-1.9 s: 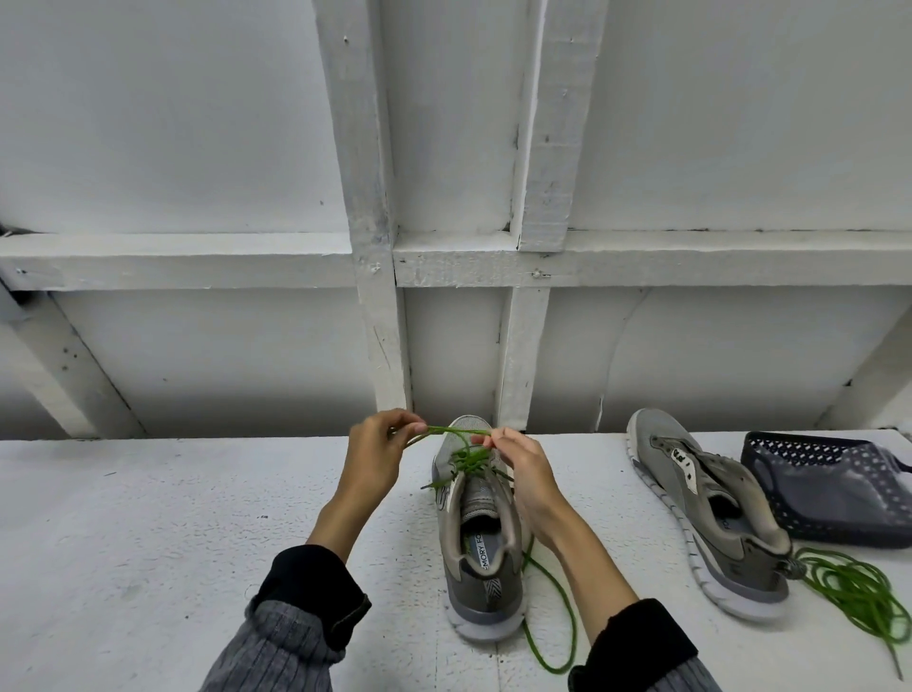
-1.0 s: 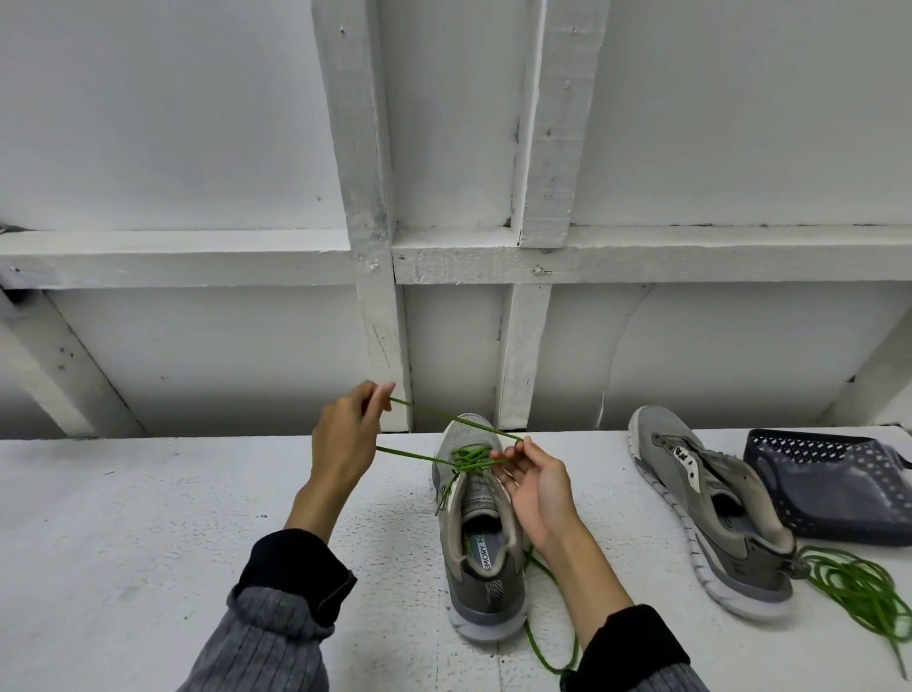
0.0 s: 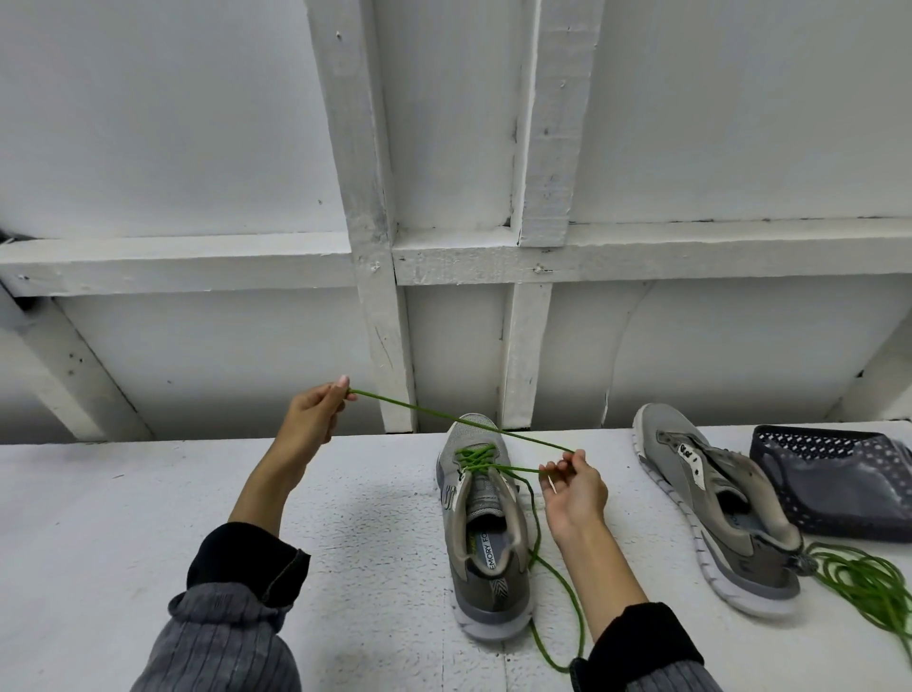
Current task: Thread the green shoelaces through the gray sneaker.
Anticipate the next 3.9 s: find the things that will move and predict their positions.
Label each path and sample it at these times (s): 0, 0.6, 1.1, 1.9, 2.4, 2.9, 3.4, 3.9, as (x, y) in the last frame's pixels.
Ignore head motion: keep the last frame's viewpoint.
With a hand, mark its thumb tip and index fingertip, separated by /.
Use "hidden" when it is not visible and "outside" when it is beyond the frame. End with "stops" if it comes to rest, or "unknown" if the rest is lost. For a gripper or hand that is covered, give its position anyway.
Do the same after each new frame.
left hand: (346, 377)/(359, 399) (306, 349)/(307, 338) (449, 436)/(455, 439) (493, 474)/(490, 472) (499, 462)/(496, 459) (488, 467)/(487, 461) (484, 473)/(480, 464) (495, 482)/(494, 471)
right hand: (572, 453)/(560, 457) (479, 442)/(471, 424) (489, 467)/(499, 466) (520, 482)/(506, 476) (515, 473)/(501, 475) (508, 464)/(505, 470) (556, 344)/(551, 355) (537, 472)/(530, 472)

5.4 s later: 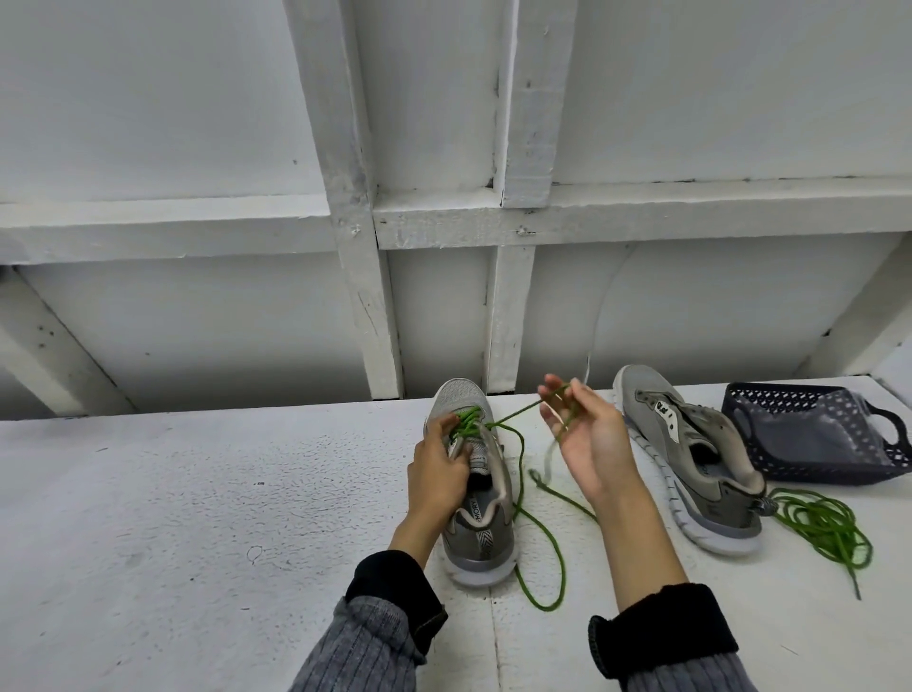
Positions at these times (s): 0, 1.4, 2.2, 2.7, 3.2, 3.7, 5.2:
green shoelace: (472, 421) (471, 422) (479, 420) (493, 433) (470, 421) (466, 422) (475, 421)
left hand: (468, 444)/(461, 417) (460, 442)/(463, 421) (462, 443)/(463, 423) (493, 421)/(491, 415) (385, 384)/(387, 392) (369, 393)/(387, 403) (459, 411)/(463, 413)
right hand: (568, 381)/(563, 386) (514, 410)/(491, 405) (496, 357)/(504, 374) (491, 385)/(485, 398) (578, 406)/(562, 410) (603, 437)/(590, 433) (492, 398)/(484, 387)

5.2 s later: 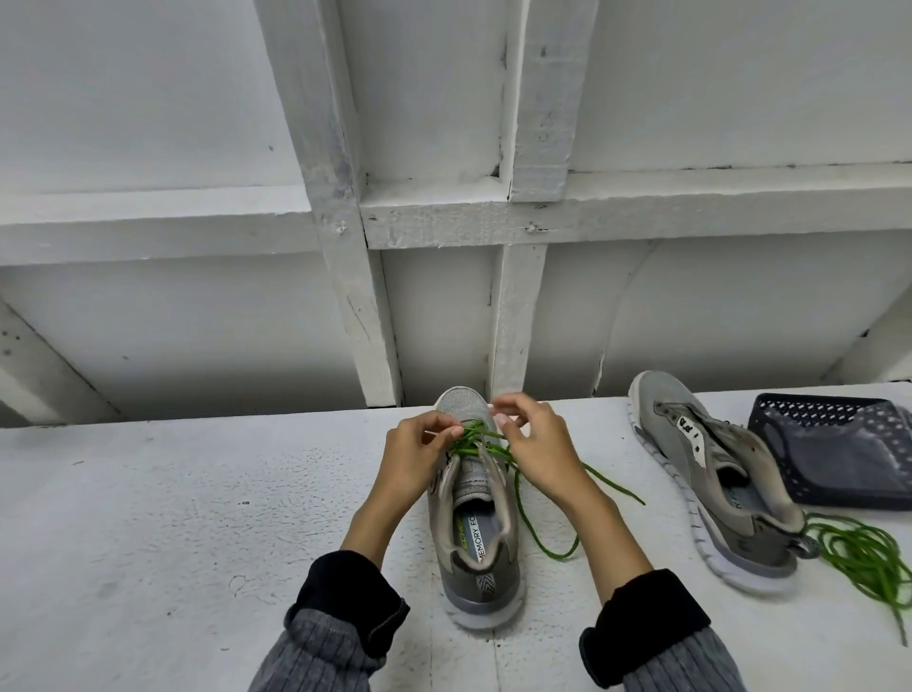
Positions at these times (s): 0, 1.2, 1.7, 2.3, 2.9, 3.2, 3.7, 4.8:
green shoelace: (477, 441) (465, 443) (462, 442) (453, 441) (454, 442) (453, 443) (453, 443) (473, 445)
left hand: (459, 429)/(464, 432) (440, 471)/(448, 468) (447, 462)/(453, 462) (441, 466)/(452, 464) (443, 464)/(454, 460) (435, 466)/(450, 462) (440, 466)/(453, 462) (417, 451)/(427, 455)
right hand: (497, 415)/(487, 402) (458, 456)/(457, 457) (462, 455)/(463, 447) (479, 500)/(472, 473) (478, 501)/(470, 471) (469, 481)/(464, 459) (471, 493)/(466, 467) (477, 470)/(502, 465)

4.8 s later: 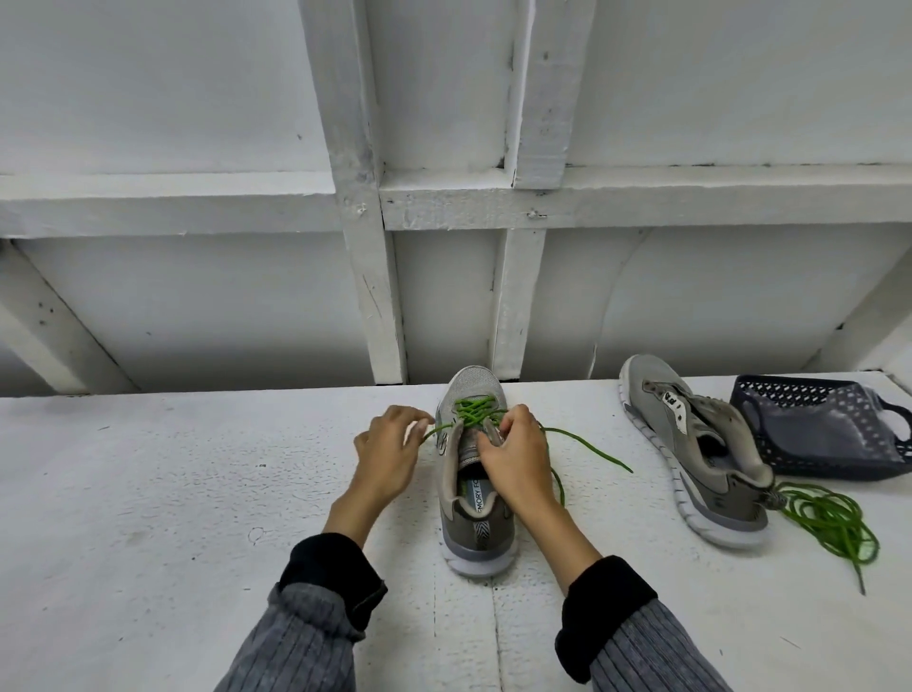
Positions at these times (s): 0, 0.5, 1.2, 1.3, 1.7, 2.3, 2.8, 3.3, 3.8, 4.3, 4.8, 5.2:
left hand: (424, 417)/(432, 422) (354, 394)/(365, 400) (436, 413)/(445, 425) (401, 400)/(413, 407) (422, 403)/(418, 406) (408, 418)/(417, 425) (386, 491)/(402, 487) (377, 493)/(399, 486) (387, 489)/(390, 488) (466, 425)/(470, 419) (488, 422)/(490, 419) (488, 418)/(486, 430)
right hand: (479, 434)/(502, 429) (489, 437)/(505, 436) (490, 438)/(504, 432) (491, 438)/(504, 434) (485, 427)/(506, 429) (505, 414)/(504, 420) (490, 417)/(496, 425) (497, 413)/(501, 435) (505, 413)/(502, 441) (513, 414)/(506, 441) (514, 417)/(510, 452) (515, 420)/(512, 456)

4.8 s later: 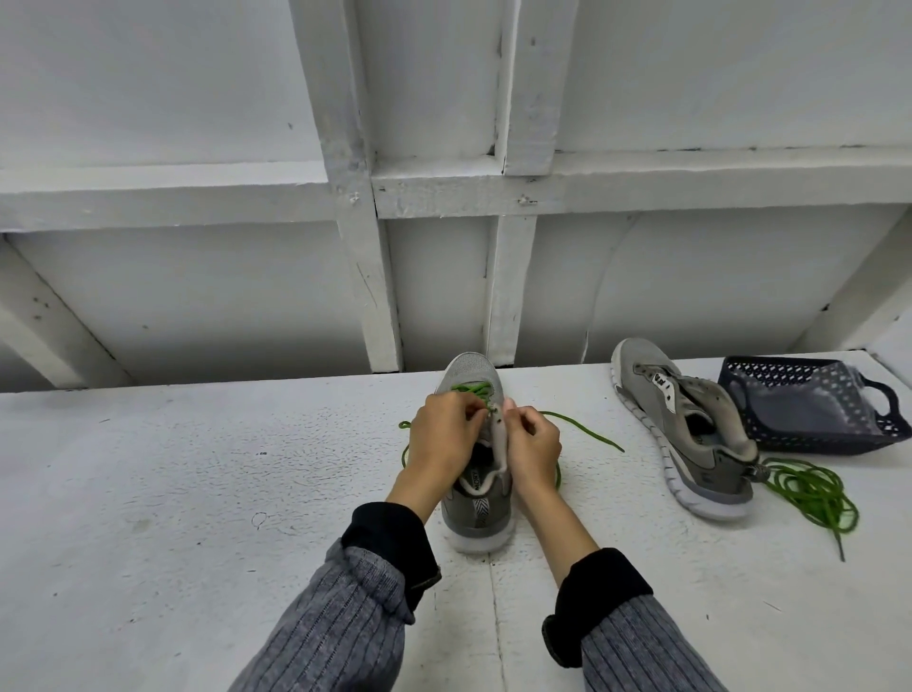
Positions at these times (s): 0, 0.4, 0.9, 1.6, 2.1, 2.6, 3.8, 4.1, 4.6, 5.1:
green shoelace: (475, 391) (479, 387) (474, 397) (477, 399) (472, 399) (480, 400) (492, 409) (499, 414) (503, 417) (497, 412)
left hand: (483, 406)/(485, 403) (482, 402)/(482, 413) (471, 415)/(461, 391) (471, 414)/(451, 394) (474, 418)/(450, 398) (471, 418)/(436, 395) (457, 417)/(459, 404) (457, 415)/(458, 404) (451, 420)/(457, 403) (457, 412)/(456, 405)
right hand: (508, 400)/(505, 434) (509, 404)/(507, 438) (511, 395)/(504, 405) (539, 393)/(532, 401) (508, 407)/(504, 420) (610, 350)/(594, 364) (560, 386)/(551, 395) (550, 469)/(557, 470) (597, 436)/(591, 416) (565, 384)/(560, 379)

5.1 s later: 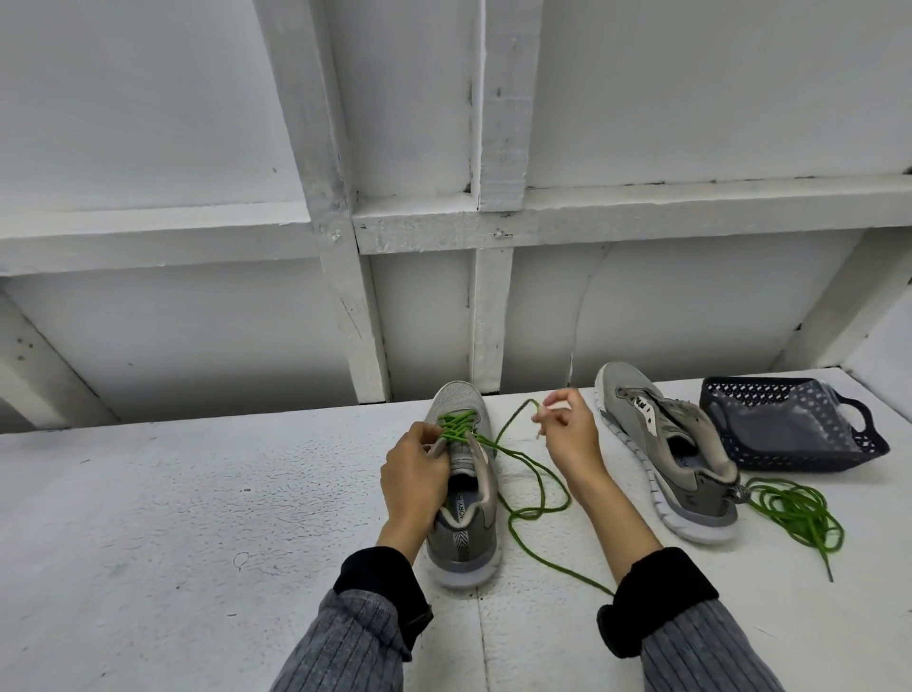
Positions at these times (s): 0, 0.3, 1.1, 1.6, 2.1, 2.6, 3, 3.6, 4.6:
green shoelace: (482, 439) (468, 431) (446, 429) (445, 429) (448, 425) (449, 424) (475, 425) (486, 426) (487, 427)
gray sneaker: (462, 485) (460, 487) (458, 487) (457, 488) (457, 487) (457, 486) (478, 485) (493, 487) (493, 486)
left hand: (441, 442)/(441, 434) (449, 444)/(441, 444) (426, 453)/(433, 454) (426, 452)/(434, 450) (422, 439)/(432, 447) (429, 440)/(435, 447) (440, 436)/(446, 446) (363, 423)/(367, 422) (343, 413)/(360, 436)
right hand: (547, 410)/(542, 405) (506, 399)/(499, 391) (451, 440)/(450, 441) (450, 439)/(449, 437) (445, 436)/(445, 432) (441, 437)/(443, 431) (492, 444)/(510, 422) (510, 448)/(532, 435) (511, 448)/(531, 433)

